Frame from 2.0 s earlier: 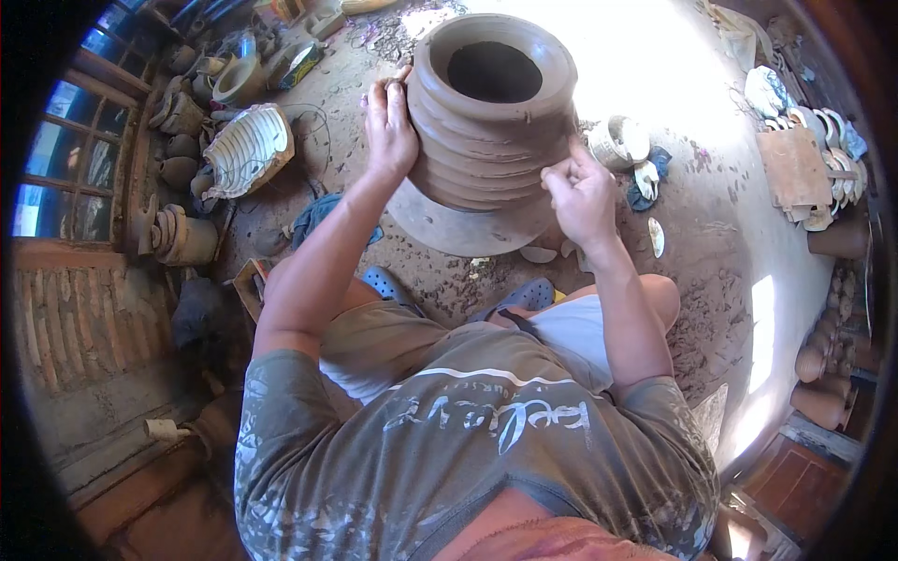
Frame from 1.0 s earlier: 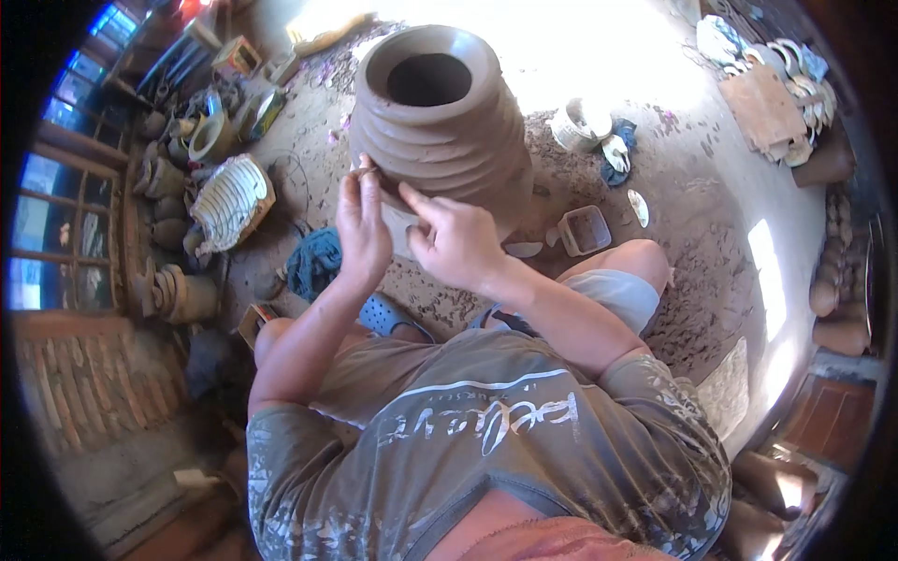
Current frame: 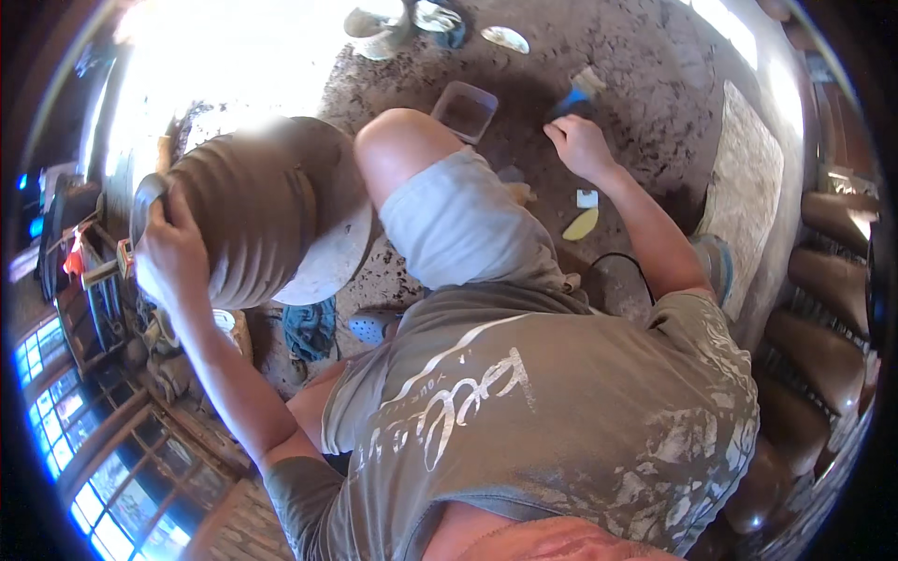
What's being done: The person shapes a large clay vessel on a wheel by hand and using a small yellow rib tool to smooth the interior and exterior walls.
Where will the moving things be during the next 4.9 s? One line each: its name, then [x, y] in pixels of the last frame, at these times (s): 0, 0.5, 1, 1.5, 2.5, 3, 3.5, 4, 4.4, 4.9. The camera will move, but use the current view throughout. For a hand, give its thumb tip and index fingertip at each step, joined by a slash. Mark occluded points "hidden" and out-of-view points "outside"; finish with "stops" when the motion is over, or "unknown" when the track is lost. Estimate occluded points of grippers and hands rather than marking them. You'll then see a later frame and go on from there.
ribbed clay vessel: [236, 217] [227, 216] [226, 225] [231, 230] [226, 237] [235, 242] [224, 239] [217, 245] [216, 232] [214, 231]
round pottery wheel: [331, 224] [331, 224] [331, 224] [331, 224] [331, 248] [325, 252] [320, 257] [314, 264] stops
yellow rib tool: [581, 224] [581, 224] [474, 223] [206, 249] [114, 395] [119, 363] [125, 341] [138, 355] [121, 303] [134, 255]
left hand: [176, 185]/[163, 205] [186, 195]/[177, 225] [167, 225]/[166, 213] [141, 229]/[132, 235] [192, 257]/[147, 281] [204, 256]/[155, 262] [208, 252]/[156, 268] [179, 277]/[143, 253] [162, 266]/[144, 241] [148, 250]/[138, 221]
right hand: [547, 129]/[550, 124] [584, 228]/[580, 219] [537, 122]/[555, 129] [226, 195]/[228, 188] [140, 264]/[130, 257] [179, 266]/[179, 281] [145, 253]/[139, 251] [172, 259]/[170, 262] [204, 183]/[196, 176] [178, 135]/[178, 137]

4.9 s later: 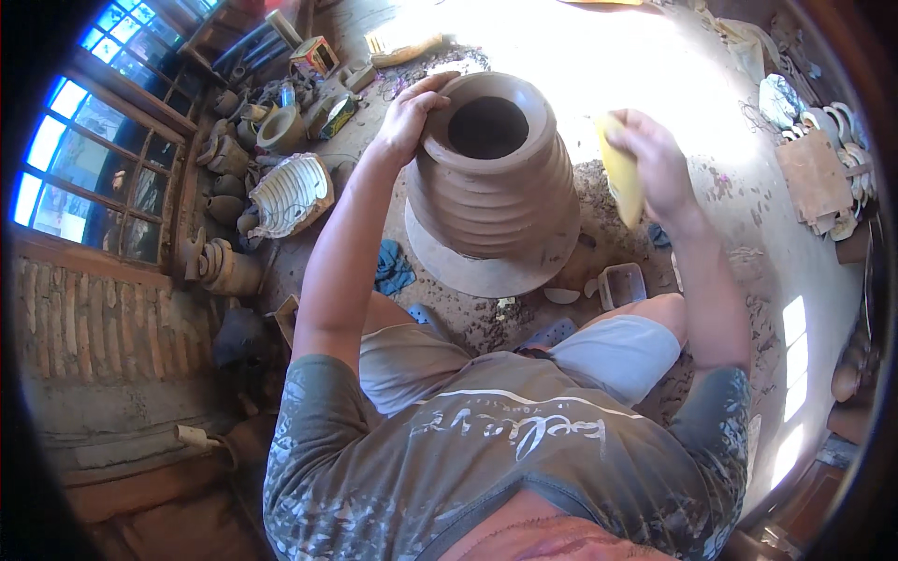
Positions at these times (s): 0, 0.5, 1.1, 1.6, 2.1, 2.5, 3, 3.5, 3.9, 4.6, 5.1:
round pottery wheel: [491, 266] [488, 267] [472, 264] [479, 261] [476, 262] [469, 253] [468, 262] [474, 259] [472, 248] [484, 251] [478, 242]
yellow rib tool: [620, 171] [485, 104] [475, 141] [480, 108] [472, 141] [495, 97] [469, 53] [481, 124] [468, 140] [451, 103] [444, 144]
left hand: [445, 99]/[459, 75] [484, 182]/[428, 113] [501, 190]/[432, 122] [513, 191]/[425, 128] [491, 191]/[426, 118] [436, 159]/[402, 85] [304, 101]/[293, 84] [519, 179]/[417, 134] [468, 172]/[430, 101] [395, 147]/[402, 126] [405, 99]/[451, 101]
right hand: [609, 129]/[596, 122] [474, 81]/[471, 70] [460, 123]/[445, 115] [462, 82]/[462, 72] [452, 119]/[437, 111] [485, 85]/[465, 77] [444, 10]/[449, 13] [456, 82]/[450, 74] [446, 113]/[429, 108] [452, 104]/[442, 92] [449, 139]/[433, 134]

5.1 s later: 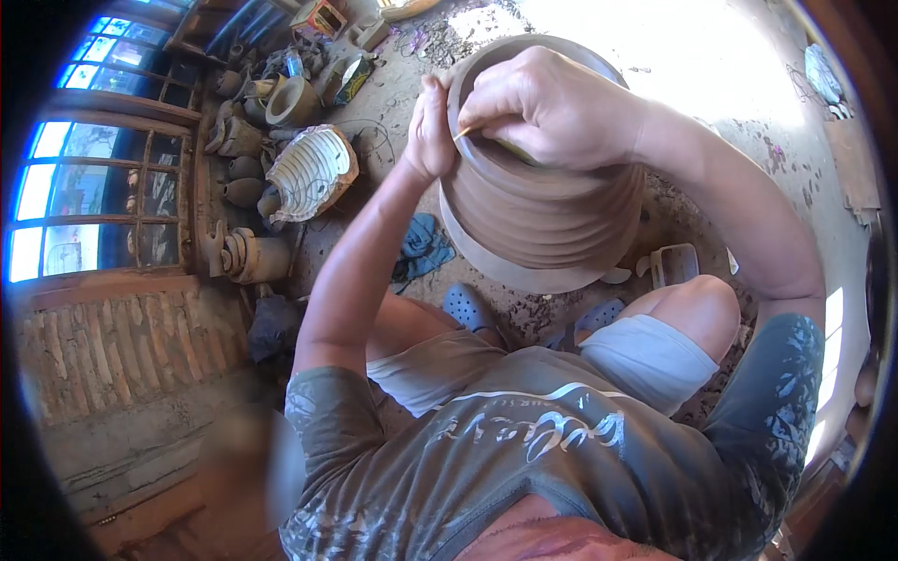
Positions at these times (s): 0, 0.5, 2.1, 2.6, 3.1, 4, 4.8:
ribbed clay vessel: [540, 180] [537, 196] [540, 160] [545, 155] [540, 156] [555, 157] [546, 155]
round pottery wheel: [533, 275] [534, 272] [523, 245] [498, 233] [512, 232] [549, 251] [536, 223]
yellow rib tool: [484, 137] [524, 178] [593, 136] [589, 143] [576, 156] [728, 325] [634, 414]
left hand: [423, 72]/[485, 66] [454, 9]/[482, 21] [621, 328]/[595, 257] [588, 255]/[485, 192] [602, 332]/[598, 265] [539, 218]/[455, 131] [486, 148]/[474, 110]
right hand: [490, 130]/[467, 124] [537, 163]/[512, 162] [657, 108]/[634, 94] [662, 118]/[647, 105] [653, 128]/[638, 109] [730, 315]/[735, 310] [666, 373]/[667, 373]

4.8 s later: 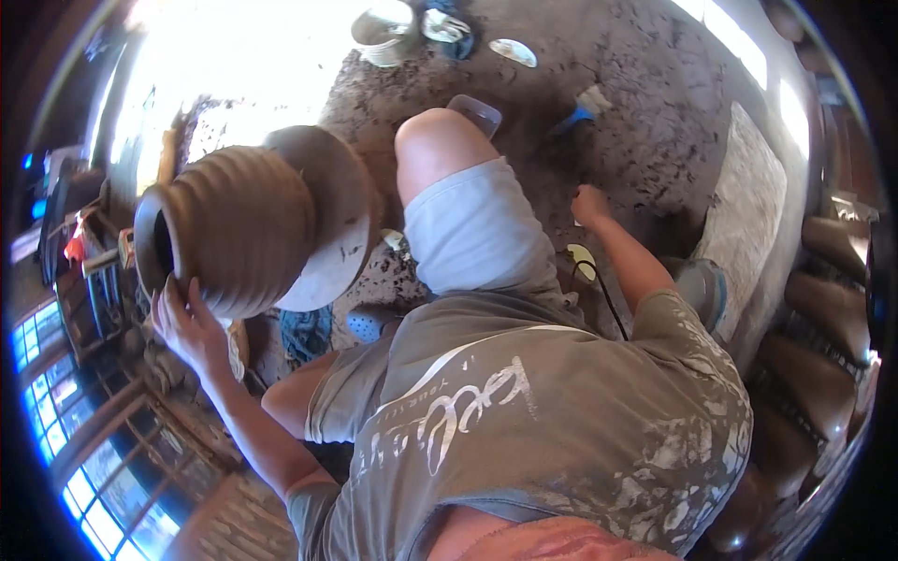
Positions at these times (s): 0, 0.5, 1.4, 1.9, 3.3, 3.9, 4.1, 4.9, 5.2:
small lump of clay: hidden hidden hidden hidden [333, 297] [333, 307] [324, 295] [220, 299] [255, 315]
left hand: [192, 283]/[170, 276] [193, 332]/[158, 328] [208, 376]/[197, 369] [216, 378]/[205, 373] [308, 290]/[345, 278] [306, 288]/[349, 295] [305, 294]/[342, 287] [220, 298]/[206, 297] [255, 323]/[237, 305]
right hand: [575, 200]/[579, 198] [603, 159]/[608, 173] [616, 137]/[623, 132] [620, 132]/[623, 127] [346, 296]/[309, 281] [344, 304]/[319, 300] [332, 296]/[318, 287] [347, 260]/[335, 256] [343, 265]/[341, 260]

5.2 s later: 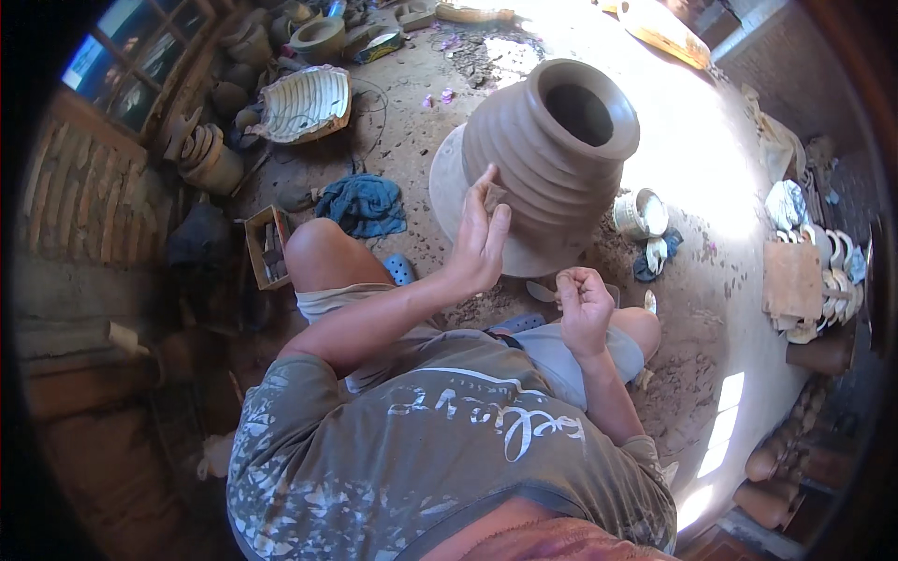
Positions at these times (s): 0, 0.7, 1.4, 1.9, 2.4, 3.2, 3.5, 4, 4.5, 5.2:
round pottery wheel: [516, 245] [511, 241] [494, 229] [494, 229] [494, 229] [512, 241] stops
small lump of clay: [495, 198] [438, 143] [523, 259] [562, 288] [571, 284] [521, 79] [511, 54] [551, 51] [560, 48] [562, 49]
left hand: [497, 203]/[490, 170] [442, 128]/[447, 136] [524, 234]/[530, 259] [577, 264]/[559, 301] [576, 288]/[566, 295] [545, 94]/[519, 62] [546, 76]/[509, 48] [545, 73]/[550, 48] [562, 73]/[567, 53] [576, 68]/[584, 65]
right hand: [560, 280]/[560, 275] [571, 282]/[574, 273] [534, 273]/[545, 252] [561, 296]/[574, 284] [571, 296]/[579, 284] [596, 202]/[605, 189] [582, 176]/[589, 165] [560, 152]/[561, 145] [603, 169]/[605, 160] [575, 153]/[613, 143]

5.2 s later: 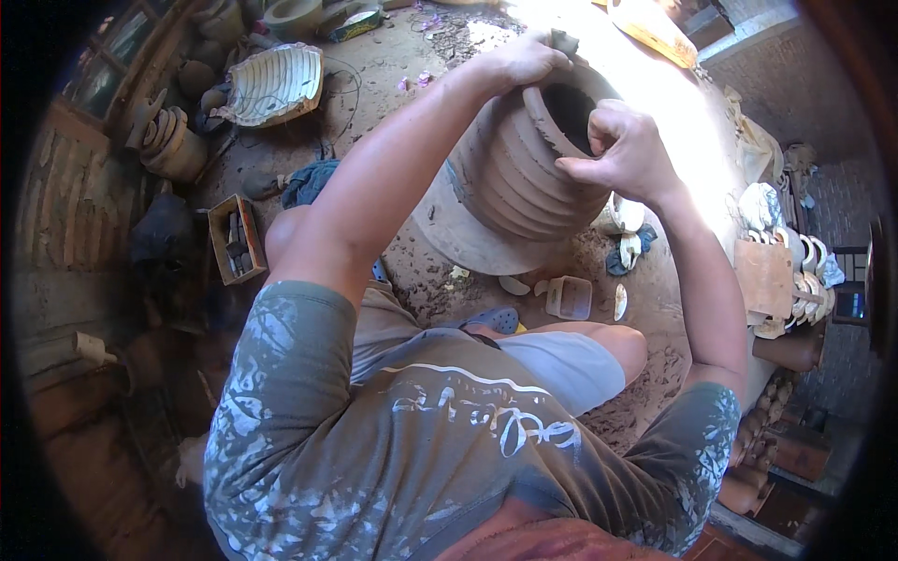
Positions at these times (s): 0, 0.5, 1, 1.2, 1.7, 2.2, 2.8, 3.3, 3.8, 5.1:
ribbed clay vessel: [539, 157] [532, 154] [555, 150] [559, 152] [577, 159] [574, 160] [542, 152] [551, 150] [556, 154] [570, 158]
round pottery wheel: [488, 241] [488, 241] [488, 241] [492, 239] [570, 253] [570, 253] [493, 240] [496, 239] [505, 242] [528, 250]
small lump of clay: [563, 43] [539, 45] [502, 26] [549, 35] [541, 49] [550, 56] [538, 44] [560, 44] [545, 39] [540, 31]
left hand: [575, 66]/[583, 63] [542, 26]/[566, 45] [543, 38]/[518, 25] [567, 59]/[547, 29] [563, 68]/[534, 45] [570, 81]/[556, 45] [567, 77]/[525, 37] [568, 75]/[578, 30] [569, 58]/[558, 46] [563, 40]/[547, 37]
right hand: [570, 158]/[612, 152] [521, 96]/[542, 88] [651, 189]/[638, 181] [631, 174]/[620, 160] [561, 176]/[581, 160] [556, 207]/[558, 205] [568, 148]/[572, 147] [581, 167]/[587, 165] [621, 174]/[633, 147] [622, 176]/[613, 150]

